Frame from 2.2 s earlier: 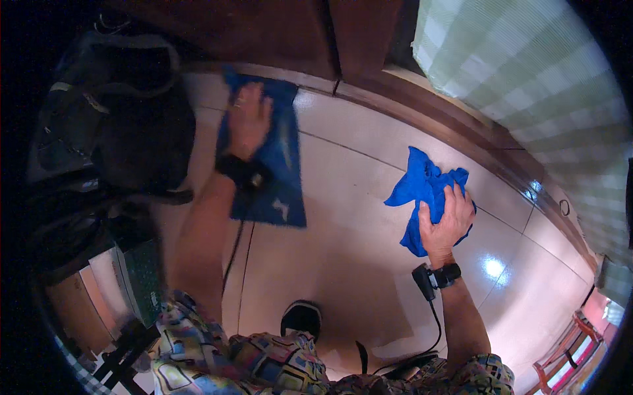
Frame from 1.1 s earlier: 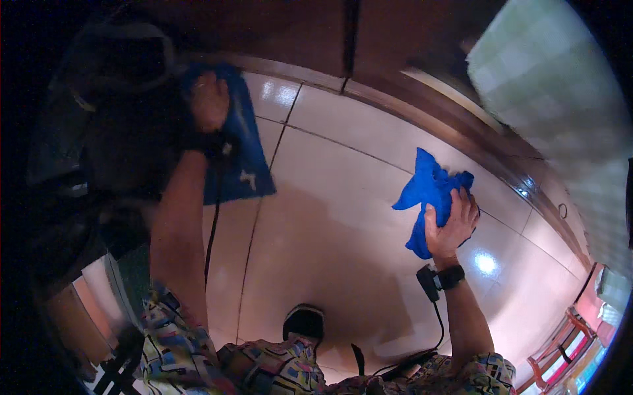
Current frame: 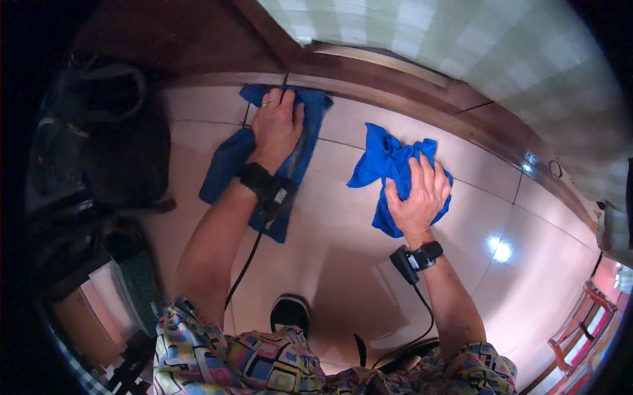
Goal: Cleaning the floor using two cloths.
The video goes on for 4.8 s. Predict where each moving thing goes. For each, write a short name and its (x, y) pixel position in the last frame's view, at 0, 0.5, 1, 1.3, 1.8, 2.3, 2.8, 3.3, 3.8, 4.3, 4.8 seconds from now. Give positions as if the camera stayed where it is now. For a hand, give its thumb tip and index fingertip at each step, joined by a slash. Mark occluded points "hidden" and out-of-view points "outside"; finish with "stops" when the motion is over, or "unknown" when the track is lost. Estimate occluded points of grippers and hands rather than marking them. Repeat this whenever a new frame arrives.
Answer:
dark teal-blue towel: (267, 158) (263, 163) (269, 161) (268, 162) (265, 161) (214, 163) (257, 166) (285, 168) (218, 157) (206, 150) (247, 157)
left hand: (300, 102)/(293, 88) (295, 114)/(287, 96) (298, 107)/(297, 94) (293, 104)/(288, 89) (300, 116)/(295, 92) (179, 113)/(173, 107) (288, 115)/(280, 96) (322, 133)/(323, 105) (209, 99)/(190, 93) (196, 96)/(180, 91) (271, 104)/(249, 86)

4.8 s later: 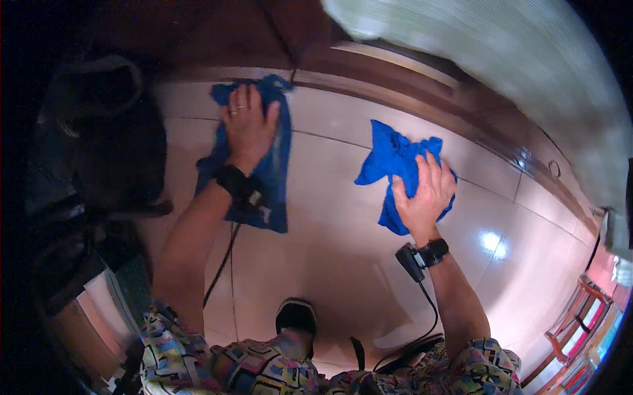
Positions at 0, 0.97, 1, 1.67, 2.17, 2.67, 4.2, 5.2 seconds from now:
dark teal-blue towel: (249, 156) (269, 209) (255, 216) (214, 255) (216, 262) (218, 261) (221, 233) (227, 227)
bright blue crumpled cloth: (405, 176) (442, 163) (431, 160) (291, 139) (195, 180) (240, 121) (355, 175) (351, 173)
left hand: (274, 101)/(252, 83) (304, 193)/(304, 163) (285, 198)/(282, 168) (208, 230)/(189, 218) (213, 231)/(192, 218) (218, 231)/(196, 217) (223, 181)/(205, 164) (205, 109)/(200, 103)
right hand: (398, 175)/(419, 154) (433, 149)/(460, 140) (419, 142)/(447, 132) (270, 138)/(277, 107) (184, 195)/(176, 178) (235, 120)/(236, 90) (356, 176)/(361, 145) (354, 175)/(362, 146)

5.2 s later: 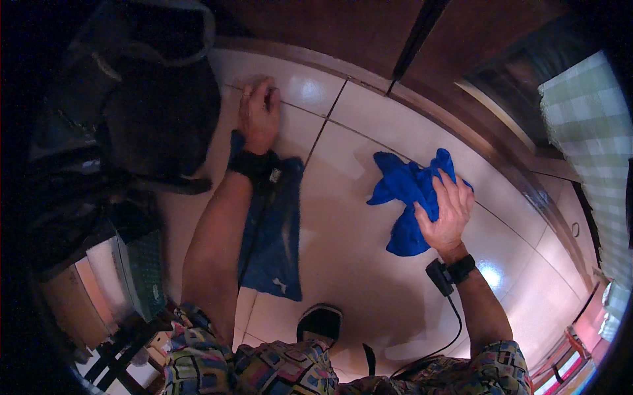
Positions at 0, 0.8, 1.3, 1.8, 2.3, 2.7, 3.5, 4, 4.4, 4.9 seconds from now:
dark teal-blue towel: (271, 222) (263, 135) (267, 129) (273, 136) (328, 166) (292, 194) (238, 222) (228, 262) (253, 274) (258, 274)
bright blue crumpled cloth: (418, 199) (420, 200) (421, 196) (418, 197) (428, 192) (517, 242) (500, 249) (480, 186) (382, 122) (322, 208)
left hand: (274, 90)/(269, 82) (268, 70)/(246, 57) (259, 64)/(250, 59) (292, 76)/(277, 63) (371, 151)/(401, 128) (324, 189)/(331, 163) (257, 207)/(251, 187) (240, 245)/(227, 229) (271, 260)/(255, 242) (278, 265)/(261, 245)
right hand: (419, 202)/(434, 176) (421, 203)/(436, 178) (420, 199)/(437, 175) (419, 196)/(436, 173) (415, 188)/(426, 161) (521, 241)/(536, 235) (504, 246)/(520, 239) (475, 167)/(496, 163) (359, 112)/(380, 89) (321, 220)/(308, 193)

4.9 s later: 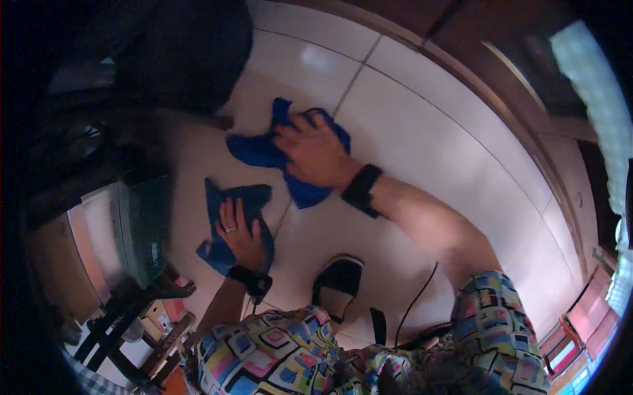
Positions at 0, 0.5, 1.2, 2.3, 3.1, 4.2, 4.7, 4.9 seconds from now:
dark teal-blue towel: (238, 229) (206, 221) (239, 204) hidden (245, 216) (240, 226) (242, 225) (235, 232)
bright blue crumpled cloth: (294, 151) (431, 122) (426, 120) (513, 172) (448, 133) (383, 176) (549, 167) (528, 156)
left hand: (255, 216)/(238, 196) (210, 195)/(197, 177) (262, 182)/(254, 152) unknown
right hand: (293, 163)/(279, 136) (431, 119)/(446, 94) (429, 113)/(439, 91) (517, 173)/(524, 162) (438, 135)/(448, 112) (386, 190)/(380, 168) (547, 162)/(557, 166) (521, 152)/(537, 153)

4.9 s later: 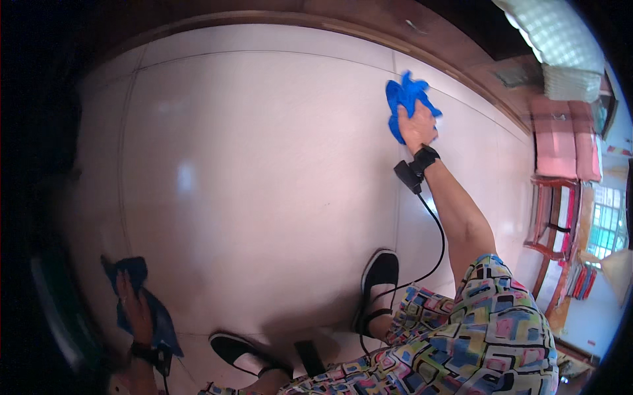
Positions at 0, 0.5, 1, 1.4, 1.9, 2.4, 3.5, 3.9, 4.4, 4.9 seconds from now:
dark teal-blue towel: (141, 308) (141, 307) (144, 308) (144, 306) (141, 305) (133, 303) hidden hidden hidden (88, 201)
bright blue crumpled cloth: (409, 106) (143, 126) (243, 153) (334, 207) (163, 167) (129, 205) (154, 111) stops
left hand: (136, 288)/(126, 269) (141, 288)/(127, 268) (138, 286)/(127, 267) (139, 286)/(127, 267) (145, 286)/(127, 271) (126, 273)/(110, 262) unknown
right hand: (398, 106)/(419, 99) (134, 157)/(136, 122) (267, 159)/(242, 144) (345, 235)/(329, 205) (167, 182)/(151, 156) (134, 218)/(119, 203) (159, 127)/(155, 99) stops

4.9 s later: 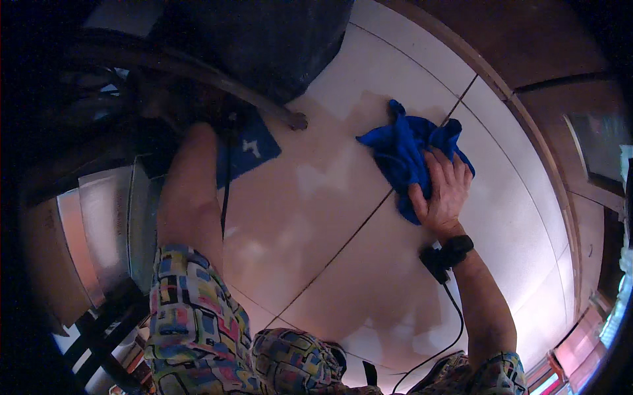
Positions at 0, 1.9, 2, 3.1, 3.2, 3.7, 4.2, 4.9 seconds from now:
dark teal-blue towel: (237, 141) (250, 198) (246, 198) hidden hidden hidden hidden hidden
bright blue crumpled cloth: (416, 158) (422, 150) (414, 149) (371, 102) (374, 100) (368, 105) (373, 116) (381, 132)
left hand: (227, 70)/(217, 56) (274, 159)/(254, 138) (269, 159)/(250, 137) unknown
right hand: (414, 180)/(426, 148) (417, 163)/(430, 132) (418, 157)/(424, 127) (373, 107)/(367, 76) (376, 108)/(370, 76) (360, 108)/(358, 81) (360, 112)/(355, 83) (358, 117)/(356, 91)

